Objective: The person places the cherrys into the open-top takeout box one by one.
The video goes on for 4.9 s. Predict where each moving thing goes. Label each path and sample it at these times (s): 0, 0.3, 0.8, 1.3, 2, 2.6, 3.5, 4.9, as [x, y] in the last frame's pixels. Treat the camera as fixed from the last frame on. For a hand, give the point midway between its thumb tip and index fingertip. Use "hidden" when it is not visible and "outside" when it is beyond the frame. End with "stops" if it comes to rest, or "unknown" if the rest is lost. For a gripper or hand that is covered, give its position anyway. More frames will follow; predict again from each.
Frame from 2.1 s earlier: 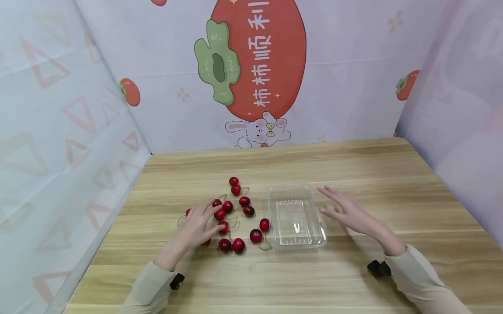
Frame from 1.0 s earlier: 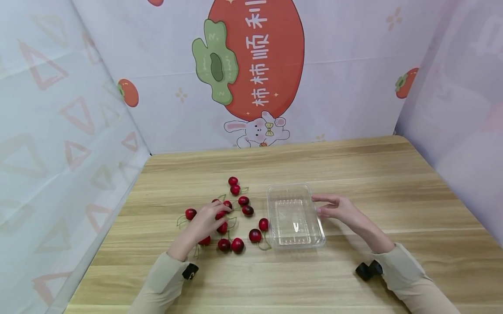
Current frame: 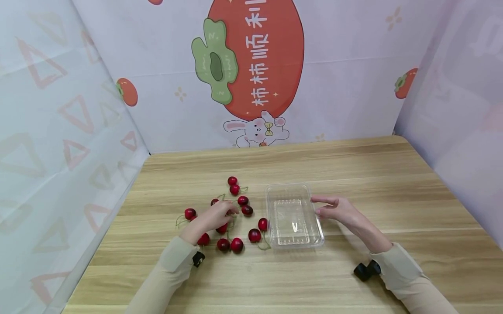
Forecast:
pair of red cherries: [222, 227] [222, 227] [221, 225] [225, 224] [234, 217] [248, 207] [271, 199] [276, 204]
left hand: [235, 218] [235, 219] [234, 219] [234, 216] [240, 208] [249, 197] [268, 186] [271, 193]

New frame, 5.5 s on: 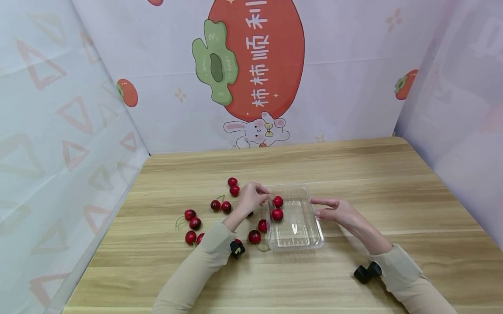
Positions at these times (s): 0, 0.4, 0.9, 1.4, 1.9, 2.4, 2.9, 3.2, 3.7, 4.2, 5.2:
pair of red cherries: [259, 231] [259, 231] [259, 231] [259, 231] [259, 231] [259, 231] [259, 231] [258, 227] [259, 226] [259, 225] [255, 220]
left hand: [271, 195] [266, 199] [261, 211] [258, 226] [258, 239] [261, 249] [260, 250] [260, 251] [260, 250] [259, 248] [257, 236]

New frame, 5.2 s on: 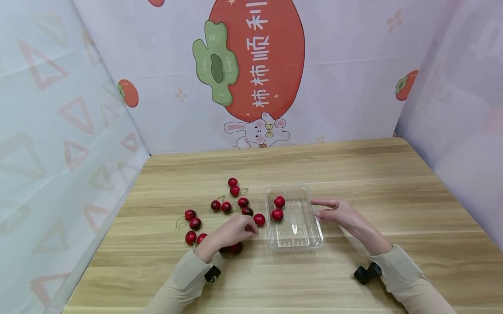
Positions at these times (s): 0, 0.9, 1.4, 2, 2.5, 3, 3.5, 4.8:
pair of red cherries: [255, 221] [257, 226] [254, 215] [258, 204] [267, 198] [276, 198] [281, 197] [288, 202]
left hand: [257, 237] [253, 225] [250, 217] [252, 204] [261, 198] [273, 197] [279, 197] [285, 204]

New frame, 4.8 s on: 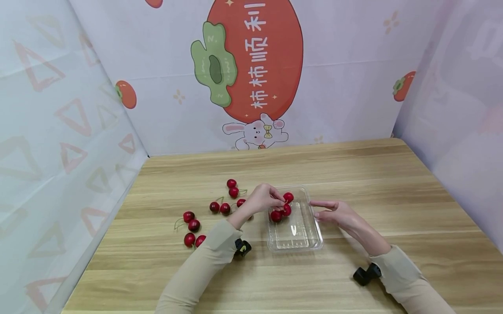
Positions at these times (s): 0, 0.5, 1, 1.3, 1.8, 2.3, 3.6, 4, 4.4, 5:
left hand: [284, 205] [284, 205] [282, 206] [278, 204] [269, 198] [260, 191] [247, 188] [245, 189] [242, 189] [241, 190]

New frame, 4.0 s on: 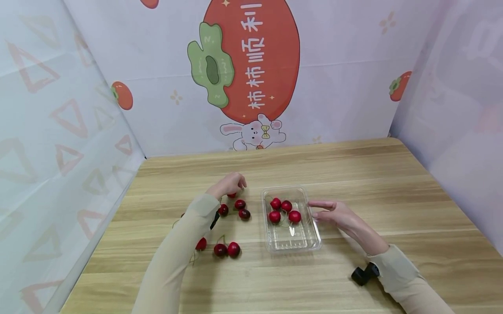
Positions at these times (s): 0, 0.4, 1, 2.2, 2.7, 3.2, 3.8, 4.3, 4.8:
pair of red cherries: [231, 193] [231, 193] hidden [224, 198] [224, 197] [228, 194] [235, 192] [244, 190] [257, 189]
left hand: [243, 190] [240, 190] [239, 190] [235, 189] [234, 187] [231, 185] [235, 181] [241, 178] [252, 177]

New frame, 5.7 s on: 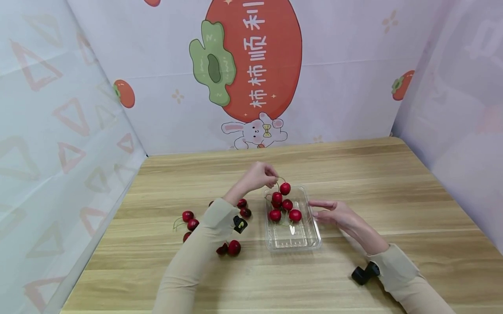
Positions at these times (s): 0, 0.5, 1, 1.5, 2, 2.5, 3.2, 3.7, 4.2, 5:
pair of red cherries: [281, 193] [288, 200] [290, 201] stops
left hand: [278, 180] [286, 189] [289, 192] [289, 192] [283, 191] [274, 191] [258, 192] [245, 190] [230, 189] [220, 194]

